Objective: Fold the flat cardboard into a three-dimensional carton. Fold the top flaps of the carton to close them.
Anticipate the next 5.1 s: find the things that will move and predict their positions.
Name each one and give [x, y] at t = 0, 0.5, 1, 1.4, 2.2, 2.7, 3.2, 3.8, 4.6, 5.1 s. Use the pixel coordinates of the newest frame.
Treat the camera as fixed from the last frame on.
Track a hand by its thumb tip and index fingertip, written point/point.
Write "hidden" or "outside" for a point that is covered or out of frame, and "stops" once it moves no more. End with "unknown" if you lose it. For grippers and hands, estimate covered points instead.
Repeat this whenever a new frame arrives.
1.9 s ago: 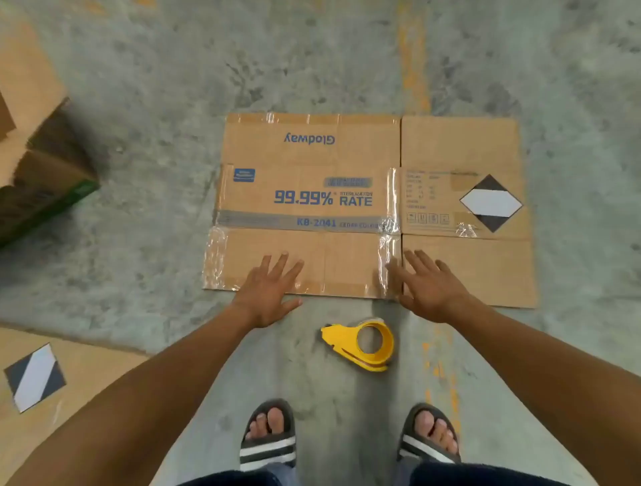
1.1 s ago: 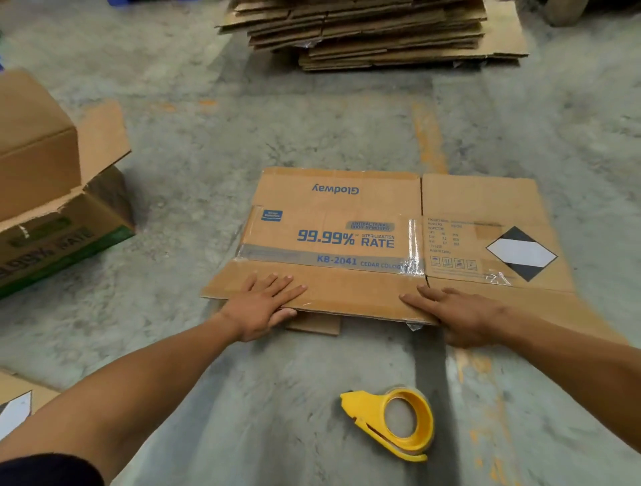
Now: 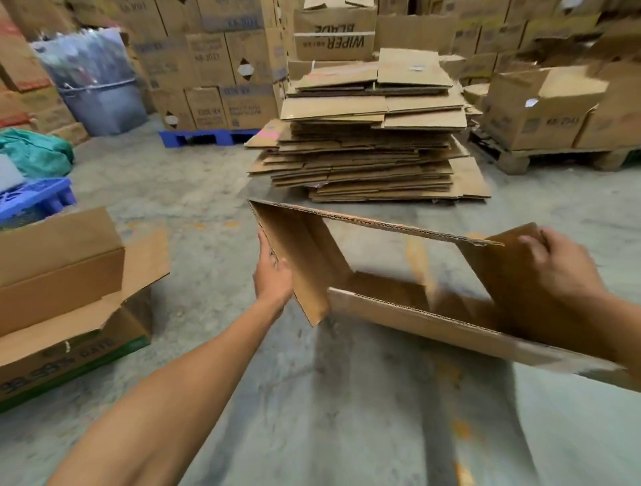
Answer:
brown cardboard carton with blue print: [421, 286] [429, 269] [417, 311] [410, 315] [396, 318] [410, 326] [414, 339] [408, 339] [398, 329] [401, 340]
left hand: [281, 261]/[257, 231] [247, 179]/[263, 157] [274, 226]/[262, 205] [294, 280]/[274, 194] [313, 243]/[290, 208] [335, 334]/[323, 328] [366, 316]/[332, 331] [323, 291]/[325, 286] [317, 286]/[311, 267] [314, 314]/[301, 291]
right hand: [522, 238]/[524, 250] [544, 160]/[554, 176] [511, 225]/[499, 213] [503, 218]/[509, 195] [417, 274]/[413, 269] [424, 219]/[420, 200] [419, 234]/[433, 237] [424, 263]/[448, 294] [468, 299]/[468, 282] [463, 293]/[464, 275]

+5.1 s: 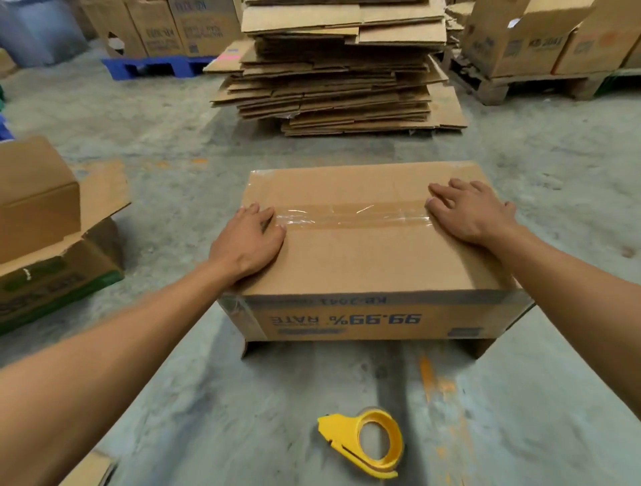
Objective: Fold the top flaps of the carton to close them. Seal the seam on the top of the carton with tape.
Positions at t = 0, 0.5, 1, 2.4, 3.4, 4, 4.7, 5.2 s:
brown cardboard carton with blue print: [371, 251] [363, 261] [344, 264] [329, 309] [389, 309] [389, 310] [391, 330] [383, 323]
yellow tape dispenser: [365, 441] [365, 441] [365, 441] [365, 441] [359, 439] [360, 433] [334, 352] [414, 250]
left hand: [283, 223]/[270, 205] [271, 225]/[260, 208] [257, 217]/[245, 224] [256, 286]/[240, 270] [315, 290]/[297, 264] [323, 304]/[313, 272] [295, 271]/[302, 267] [346, 221]/[361, 253]
right hand: [429, 197]/[432, 183] [421, 208]/[424, 197] [401, 223]/[407, 217] [366, 277]/[373, 257] [364, 485]/[330, 438] [362, 475]/[326, 426] [315, 345]/[294, 331] [419, 207]/[381, 199]

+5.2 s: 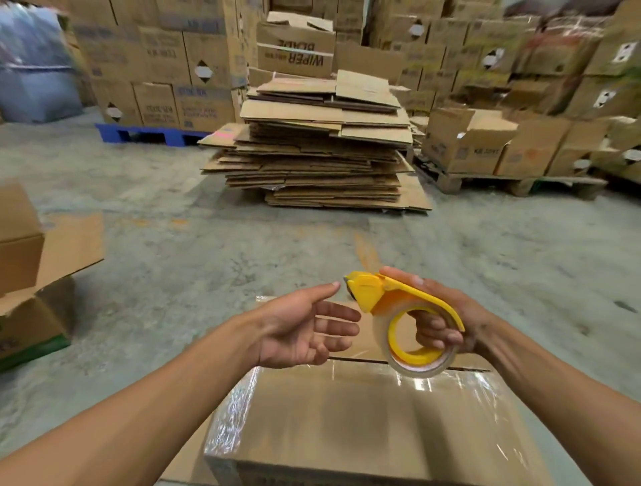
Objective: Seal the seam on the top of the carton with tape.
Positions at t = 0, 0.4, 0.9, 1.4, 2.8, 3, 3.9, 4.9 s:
yellow tape dispenser: [408, 321] [417, 319] [428, 321] [422, 346] [323, 341] stops
left hand: [342, 289]/[356, 322] [363, 293]/[374, 313] [377, 306]/[379, 316] [298, 344]/[301, 337] [228, 346]/[225, 349] [230, 349]/[225, 351] [238, 348]/[234, 358] [285, 377]/[272, 330]
right hand: [419, 279]/[378, 269] [423, 280]/[385, 267] [435, 282]/[395, 271] [427, 315]/[387, 305] [305, 333]/[293, 323] [305, 333]/[293, 323] [308, 334]/[295, 326] [305, 345]/[291, 332]

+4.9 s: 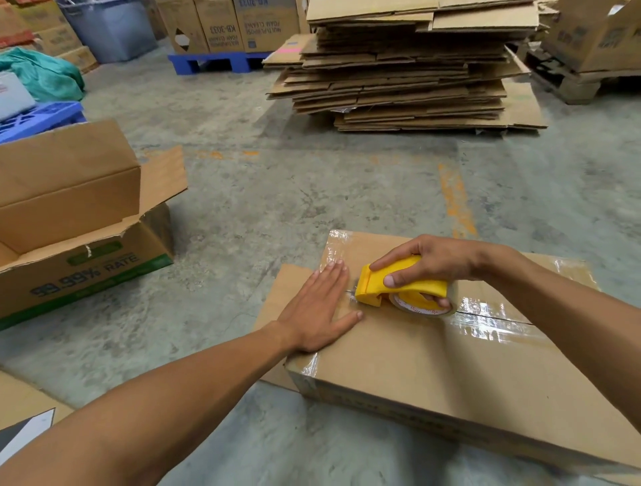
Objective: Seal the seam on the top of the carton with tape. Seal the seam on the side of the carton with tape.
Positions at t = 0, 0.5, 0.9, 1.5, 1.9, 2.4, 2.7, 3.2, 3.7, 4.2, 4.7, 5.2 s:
brown cardboard carton with blue print: [451, 343] [462, 347] [458, 343] [449, 338] [392, 333] [360, 330] [352, 328] [349, 322] [344, 322] [342, 319] [344, 318] [351, 324]
yellow tape dispenser: [406, 284] [502, 306] [555, 314] [550, 314] [481, 307] [447, 305] [477, 316] [640, 357] outside outside outside [614, 261]
left hand: [360, 311]/[346, 264] [362, 311]/[349, 264] [363, 312]/[351, 266] [469, 343]/[456, 291] [393, 329]/[392, 285] [406, 331]/[388, 283] [414, 336]/[388, 284] [417, 335]/[391, 284] [540, 366]/[535, 313] [541, 365]/[531, 352] [552, 419]/[554, 393] [547, 446]/[565, 400]
right hand: [384, 282]/[368, 267] [484, 304]/[459, 290] [532, 319]/[503, 298] [521, 312]/[496, 296] [451, 307]/[429, 290] [424, 304]/[404, 288] [456, 314]/[431, 298] [618, 352]/[575, 331] [610, 388]/[584, 381] [621, 378]/[599, 377] [615, 304]/[593, 297] [575, 232]/[556, 225]

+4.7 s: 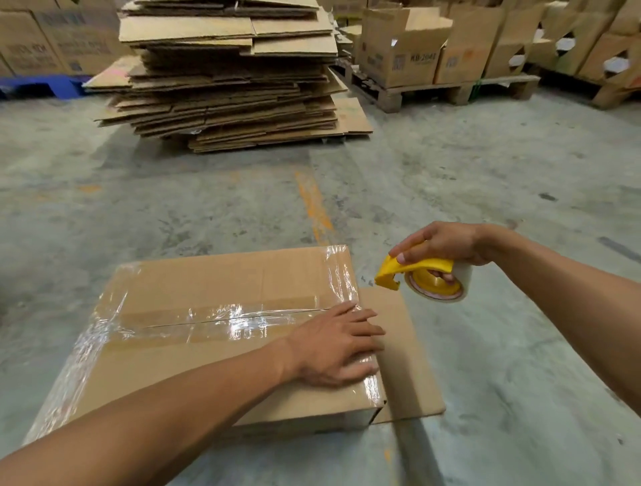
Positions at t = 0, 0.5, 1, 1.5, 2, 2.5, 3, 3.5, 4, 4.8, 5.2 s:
brown cardboard carton with blue print: [220, 341] [233, 343] [266, 339] [266, 339] [266, 339] [266, 339] [266, 339] [266, 339] [266, 339] [265, 328] [257, 333]
yellow tape dispenser: [425, 277] [382, 228] [403, 249] [409, 238] [416, 271] [433, 309] [381, 292] [382, 291] [383, 293] [385, 300] [392, 311]
left hand: [377, 365]/[382, 343] [380, 388]/[390, 345] [375, 274]/[384, 281] [357, 232]/[365, 248] [354, 253]/[358, 251] [340, 207]/[342, 209] [334, 214]/[334, 219] [337, 222]/[336, 226] [321, 194]/[332, 193] [357, 253]/[375, 244] [357, 265]/[374, 253]
right hand: [400, 260]/[391, 258] [352, 212]/[345, 209] [392, 216]/[374, 213] [415, 197]/[381, 201] [414, 246]/[393, 231] [418, 281]/[411, 264] [365, 274]/[365, 261] [367, 273]/[366, 258] [369, 274]/[369, 262] [374, 278]/[374, 266] [384, 290]/[384, 275]

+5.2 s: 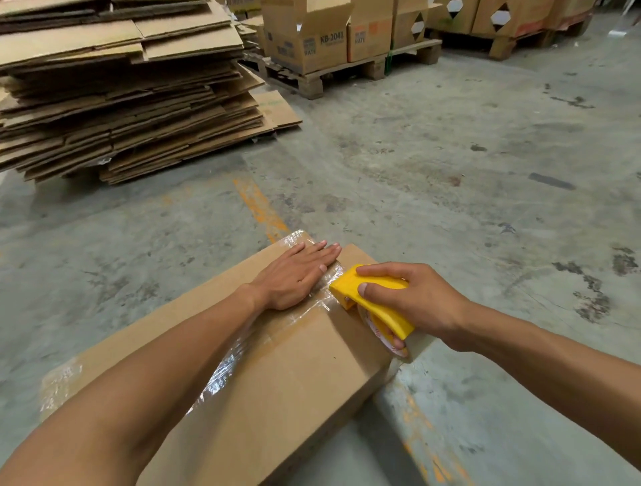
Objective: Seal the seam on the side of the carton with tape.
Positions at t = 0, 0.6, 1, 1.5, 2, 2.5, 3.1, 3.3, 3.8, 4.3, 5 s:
brown cardboard carton with blue print: [235, 366] [226, 374] [225, 372] [220, 371] [216, 378] [234, 373] [224, 386] [237, 396] [255, 383] [302, 324] [313, 330]
yellow tape dispenser: [375, 307] [468, 397] [469, 407] [468, 404] [490, 421] [547, 444] [429, 275] [337, 260] [144, 346] [178, 326] [345, 266]
left hand: [323, 265]/[337, 246] [328, 270]/[341, 248] [345, 283]/[351, 255] [398, 329]/[416, 303] [404, 335]/[417, 303] [414, 345]/[409, 317] [391, 369]/[392, 312] [323, 434]/[320, 354] outside/[178, 462] [345, 394]/[323, 334] [246, 248]/[292, 283]
right hand: [360, 287]/[355, 270] [447, 376]/[429, 344] [448, 388]/[433, 360] [455, 387]/[438, 357] [476, 398]/[454, 369] [509, 406]/[496, 402] [408, 246]/[405, 238] [318, 233]/[315, 226] [96, 333]/[94, 321] [136, 304]/[128, 294] [329, 216]/[295, 220]

